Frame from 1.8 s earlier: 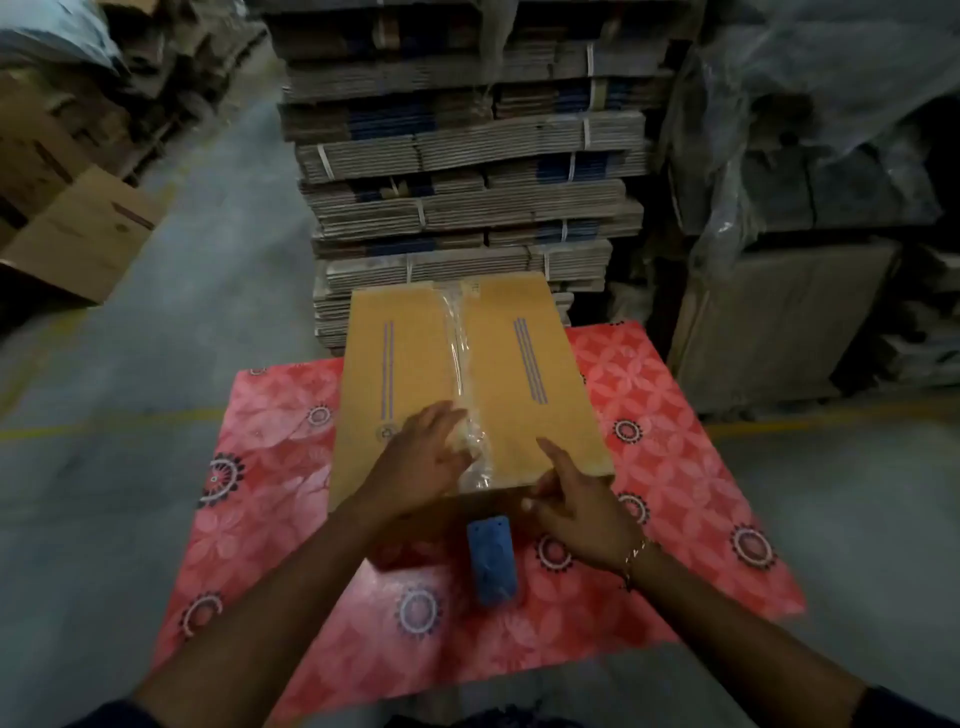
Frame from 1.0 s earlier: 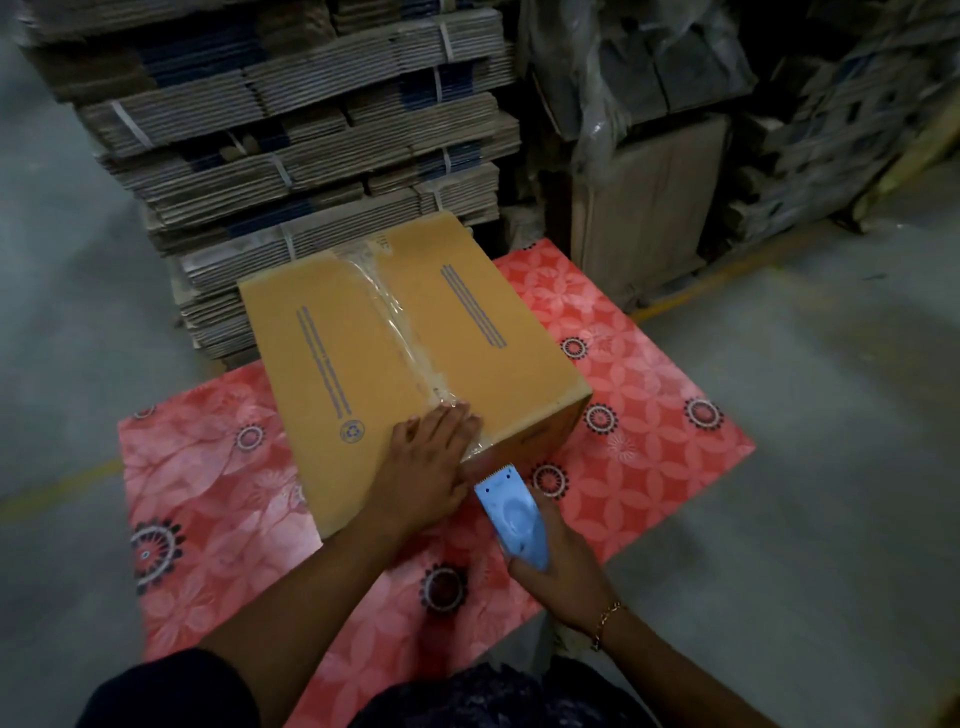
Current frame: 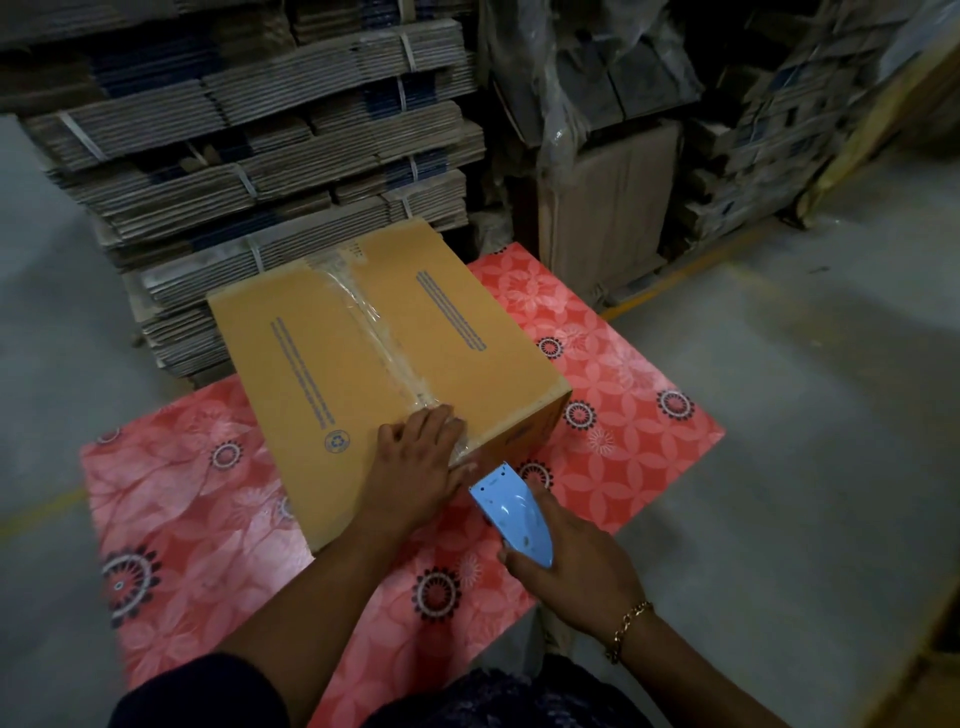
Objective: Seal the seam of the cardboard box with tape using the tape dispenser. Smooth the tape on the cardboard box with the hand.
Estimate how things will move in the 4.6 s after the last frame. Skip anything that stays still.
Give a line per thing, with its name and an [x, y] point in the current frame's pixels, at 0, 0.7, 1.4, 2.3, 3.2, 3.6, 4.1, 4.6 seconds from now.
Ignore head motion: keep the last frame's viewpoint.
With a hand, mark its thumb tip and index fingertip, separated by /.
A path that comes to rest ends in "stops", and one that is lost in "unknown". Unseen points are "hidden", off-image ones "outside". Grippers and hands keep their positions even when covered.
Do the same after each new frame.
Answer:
blue tape dispenser with clear tape roll: [514, 515] [514, 513] [534, 548] [496, 547] stops
left hand: [470, 462]/[452, 425] [471, 461]/[452, 423] [468, 457]/[453, 422] [468, 456]/[453, 422] [451, 478]/[463, 471] [443, 486]/[462, 460] [473, 450]/[447, 412] [454, 480]/[440, 415]
right hand: [505, 547]/[527, 464] [501, 541]/[526, 468] [541, 588]/[546, 531] [498, 463]/[495, 476] [479, 465]/[484, 472] [477, 461]/[484, 473] [510, 457]/[514, 464] [471, 459]/[461, 393]

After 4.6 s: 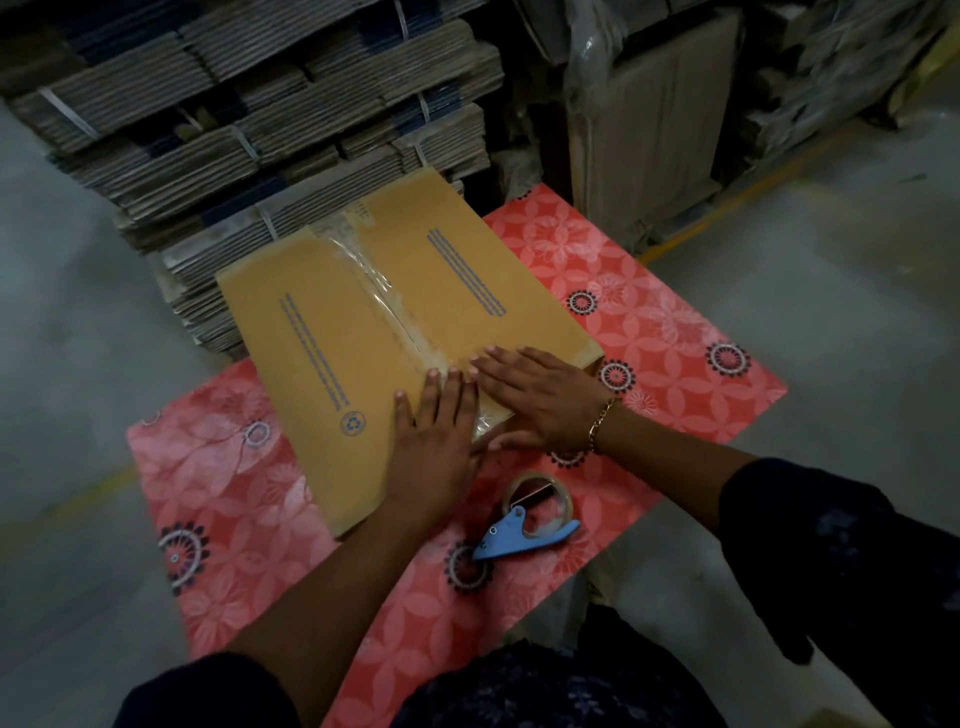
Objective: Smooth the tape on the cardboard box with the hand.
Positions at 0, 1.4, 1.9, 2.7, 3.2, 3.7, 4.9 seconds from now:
brown cardboard box: [403, 338] [403, 338] [403, 338] [403, 338] [410, 336] [380, 346] [302, 413]
left hand: [478, 458]/[460, 390] [481, 456]/[456, 383] [497, 428]/[459, 385] [483, 458]/[458, 386] [388, 443]/[318, 432] [327, 465]/[291, 474] [386, 450]/[355, 426]
right hand: [493, 439]/[479, 367] [492, 436]/[466, 367] [496, 431]/[467, 371] [506, 434]/[464, 368] [532, 352]/[550, 293] [505, 361]/[508, 333] [547, 513]/[572, 518]

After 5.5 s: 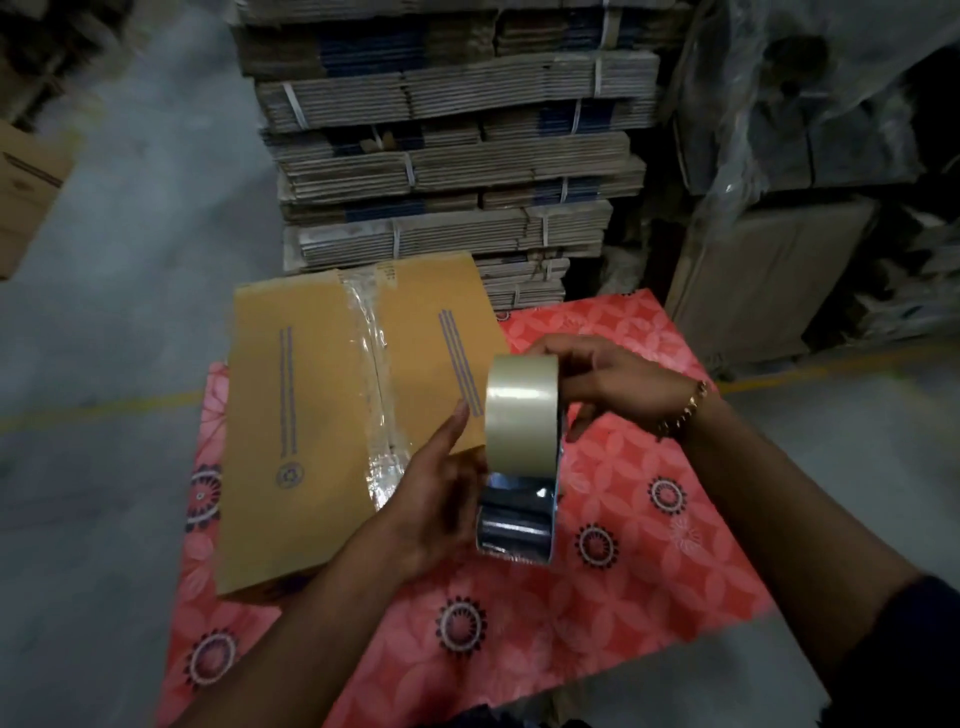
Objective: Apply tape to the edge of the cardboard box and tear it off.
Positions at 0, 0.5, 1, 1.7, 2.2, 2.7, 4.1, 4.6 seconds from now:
blue tape dispenser with clear tape roll: [521, 453] [393, 299] [425, 290] [429, 312] [429, 324] [438, 334] [500, 417] [497, 444]
left hand: [482, 407]/[535, 462] [374, 300]/[436, 307] [410, 296]/[466, 300] [424, 320]/[434, 305] [422, 332]/[464, 339] [431, 341]/[447, 343] [488, 417]/[513, 432] [472, 443]/[446, 441]
right hand: [541, 399]/[521, 376] [509, 400]/[502, 409] [452, 356]/[448, 406] [467, 386]/[487, 386] [486, 386]/[466, 407] [489, 372]/[445, 425] [529, 506]/[521, 534] [537, 513]/[533, 539]

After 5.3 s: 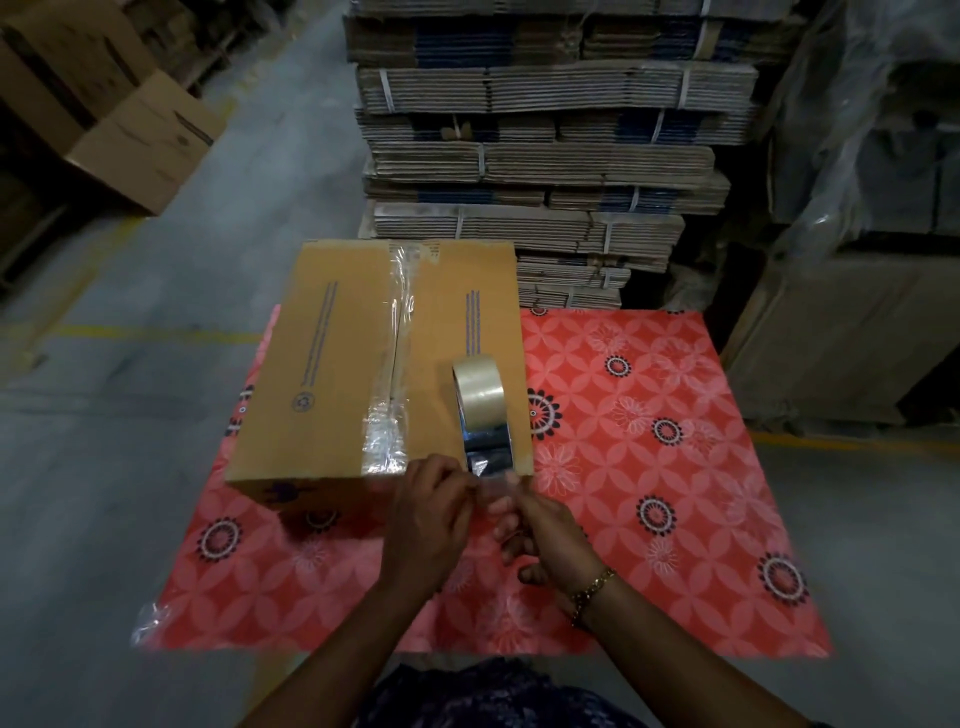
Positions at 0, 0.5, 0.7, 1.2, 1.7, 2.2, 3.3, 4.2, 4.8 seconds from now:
blue tape dispenser with clear tape roll: [482, 414] [482, 414] [482, 414] [482, 414] [482, 414] [482, 414] [482, 414] [670, 464] [666, 477]
left hand: [468, 498]/[476, 491] [475, 498]/[481, 492] [481, 509]/[486, 475] [479, 483]/[477, 494] [481, 481]/[471, 488] [481, 466]/[490, 491] [483, 484]/[482, 521] [542, 441]/[531, 421] [538, 442]/[527, 421]
right hand: [508, 472]/[487, 515] [513, 499]/[512, 484] [512, 487]/[510, 488] [513, 485]/[513, 489] [519, 471]/[523, 488] [493, 473]/[499, 492] [525, 454]/[529, 452] [675, 459]/[682, 455] [668, 488]/[674, 491]

